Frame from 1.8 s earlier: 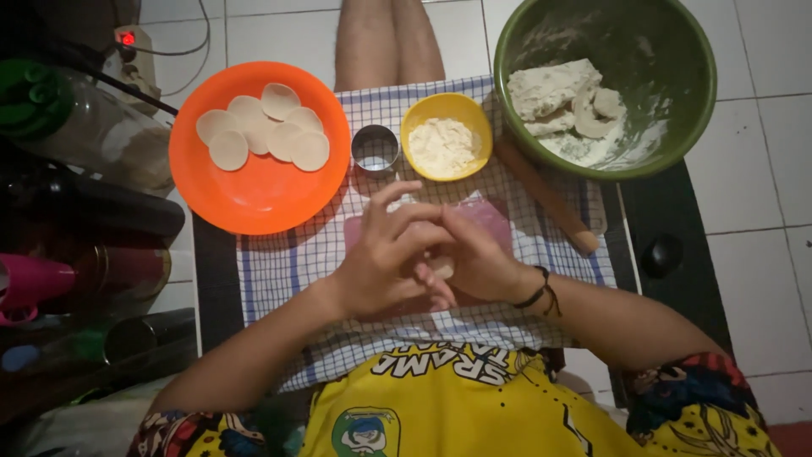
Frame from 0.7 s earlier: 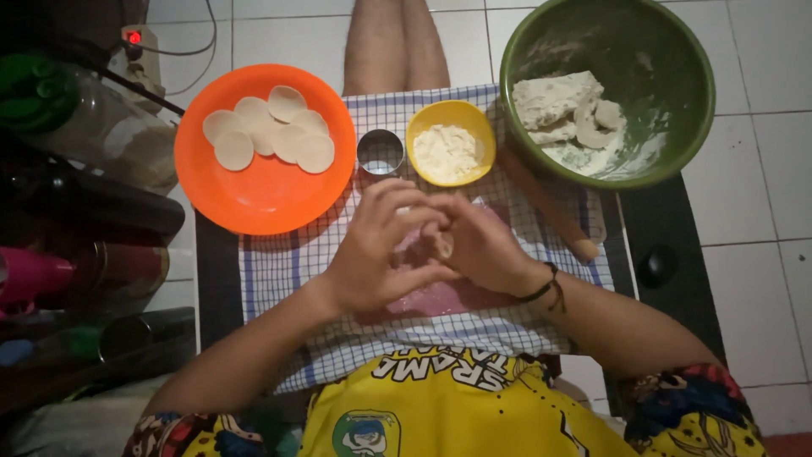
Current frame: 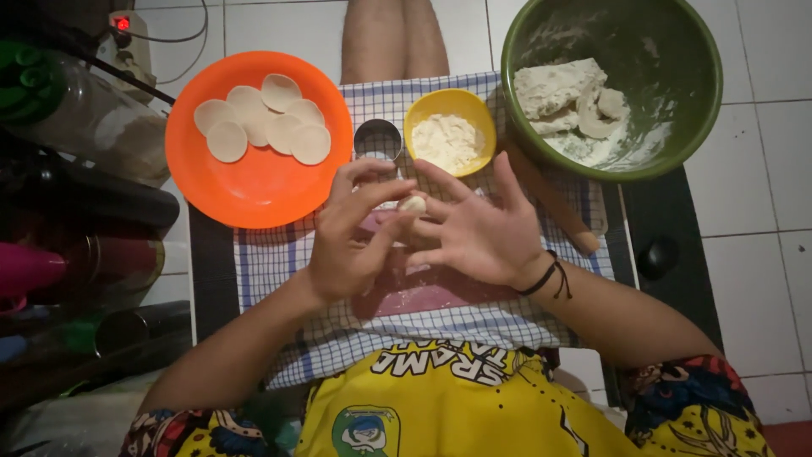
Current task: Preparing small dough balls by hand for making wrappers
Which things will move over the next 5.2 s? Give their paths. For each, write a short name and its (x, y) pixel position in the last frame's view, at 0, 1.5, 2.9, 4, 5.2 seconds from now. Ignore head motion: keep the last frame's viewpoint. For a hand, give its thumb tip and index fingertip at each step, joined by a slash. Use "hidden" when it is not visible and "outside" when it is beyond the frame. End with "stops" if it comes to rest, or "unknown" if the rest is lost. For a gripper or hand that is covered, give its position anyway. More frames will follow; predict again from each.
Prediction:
small white dough ball: (412, 206) (424, 220) (442, 220) (426, 227) (425, 236)
left hand: (415, 217)/(413, 181) (395, 184)/(413, 166) (400, 188)/(410, 202) (405, 203)/(410, 202) (411, 211)/(412, 205)
right hand: (505, 154)/(417, 162) (409, 238)/(396, 218) (408, 225)/(425, 225) (413, 241)/(402, 223) (414, 241)/(391, 225)

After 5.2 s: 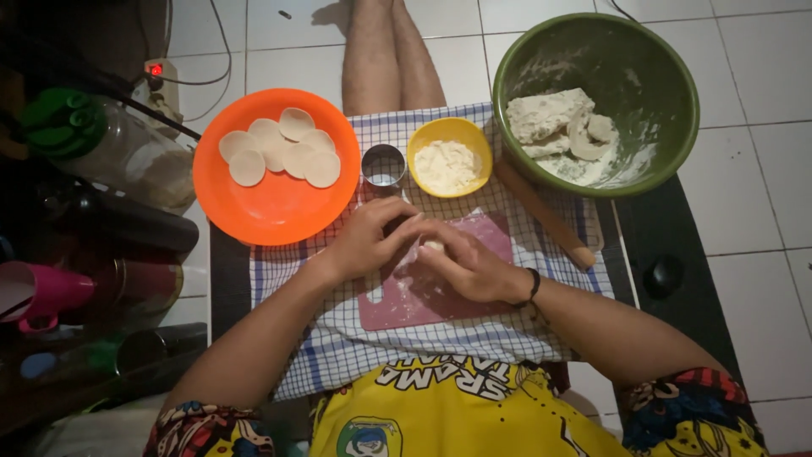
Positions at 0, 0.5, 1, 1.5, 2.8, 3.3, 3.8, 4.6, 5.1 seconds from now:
small white dough ball: (433, 248) hidden hidden hidden hidden hidden (423, 212) (432, 206) hidden
left hand: (419, 225)/(420, 220) (417, 224)/(420, 222) (418, 222)/(421, 220) (418, 176)/(425, 175) (413, 196)/(415, 196) (417, 198)/(419, 197) (411, 206)/(415, 200) stops
right hand: (422, 253)/(401, 238) (419, 266)/(426, 277) (433, 235)/(447, 266) (427, 186)/(445, 219) (424, 196)/(438, 231) (416, 232)/(421, 241) (412, 223)/(406, 222) (413, 207)/(402, 211) (428, 214)/(424, 233)

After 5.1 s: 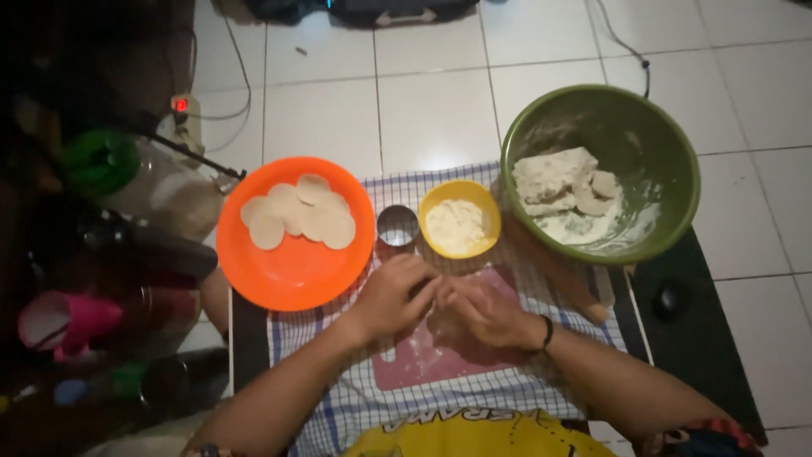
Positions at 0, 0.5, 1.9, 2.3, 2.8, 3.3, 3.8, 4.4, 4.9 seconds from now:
small white dough ball: hidden hidden hidden (438, 316) (442, 309) (447, 302) (451, 301) hidden hidden
right hand: (452, 294)/(447, 308) (442, 295)/(438, 314) (440, 304)/(449, 326) (421, 323)/(413, 316) (430, 312)/(429, 323) (423, 323)/(425, 309) (435, 307)/(426, 310) (435, 307)/(424, 316) (439, 312)/(444, 332)

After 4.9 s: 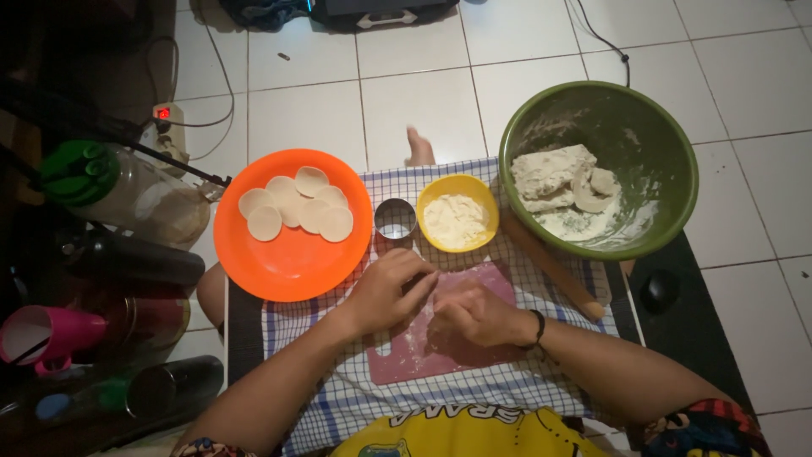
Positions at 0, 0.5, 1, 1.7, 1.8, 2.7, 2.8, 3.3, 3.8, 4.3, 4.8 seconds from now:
small white dough ball: hidden (436, 302) (452, 307) (457, 309) (454, 302) (447, 300) stops
right hand: (438, 306)/(443, 325) (425, 319)/(411, 297) (434, 311)/(435, 315) (438, 305)/(447, 322) (450, 293)/(441, 312) (445, 291)/(432, 312) (438, 296)/(417, 302) (426, 315)/(426, 311) (431, 299)/(428, 301) (429, 301)/(417, 300) (434, 301)/(435, 316)

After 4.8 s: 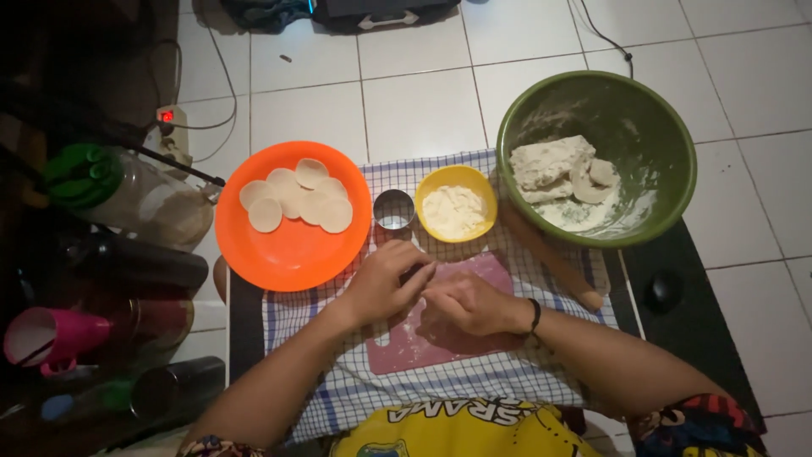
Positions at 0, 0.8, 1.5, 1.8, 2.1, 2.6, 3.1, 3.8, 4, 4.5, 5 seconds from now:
small white dough ball: (443, 294) (446, 301) (434, 297) (439, 308) (446, 311) hidden hidden hidden hidden (436, 301) hidden
right hand: (433, 296)/(434, 312) (425, 311)/(429, 309) (419, 311)/(409, 295) (417, 332)/(429, 317) (425, 310)/(443, 317) (435, 297)/(417, 300) (429, 301)/(420, 299) (446, 294)/(446, 307) (434, 284)/(442, 304) (424, 307)/(422, 306) (429, 306)/(443, 316)

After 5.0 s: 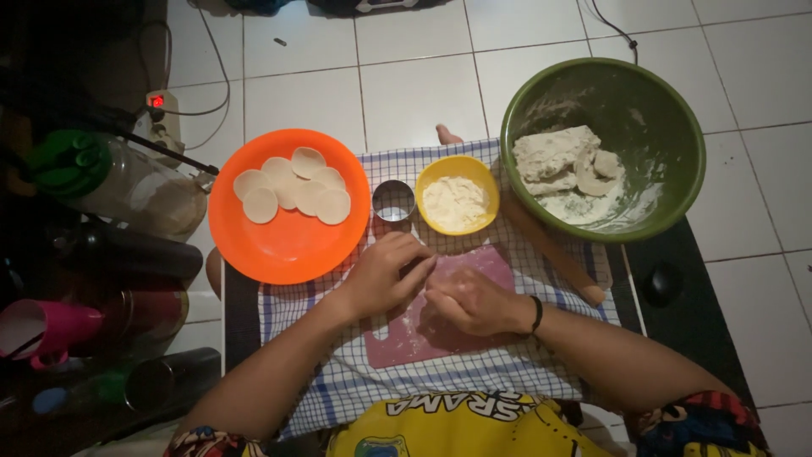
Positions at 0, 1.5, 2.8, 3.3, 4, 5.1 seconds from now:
small white dough ball: hidden hidden (446, 307) (434, 294) (444, 305) (443, 301)
right hand: (429, 299)/(442, 309) (447, 286)/(433, 302) (427, 308)/(439, 311) (425, 309)/(421, 304) (420, 319)/(433, 313) (421, 322)/(422, 309)

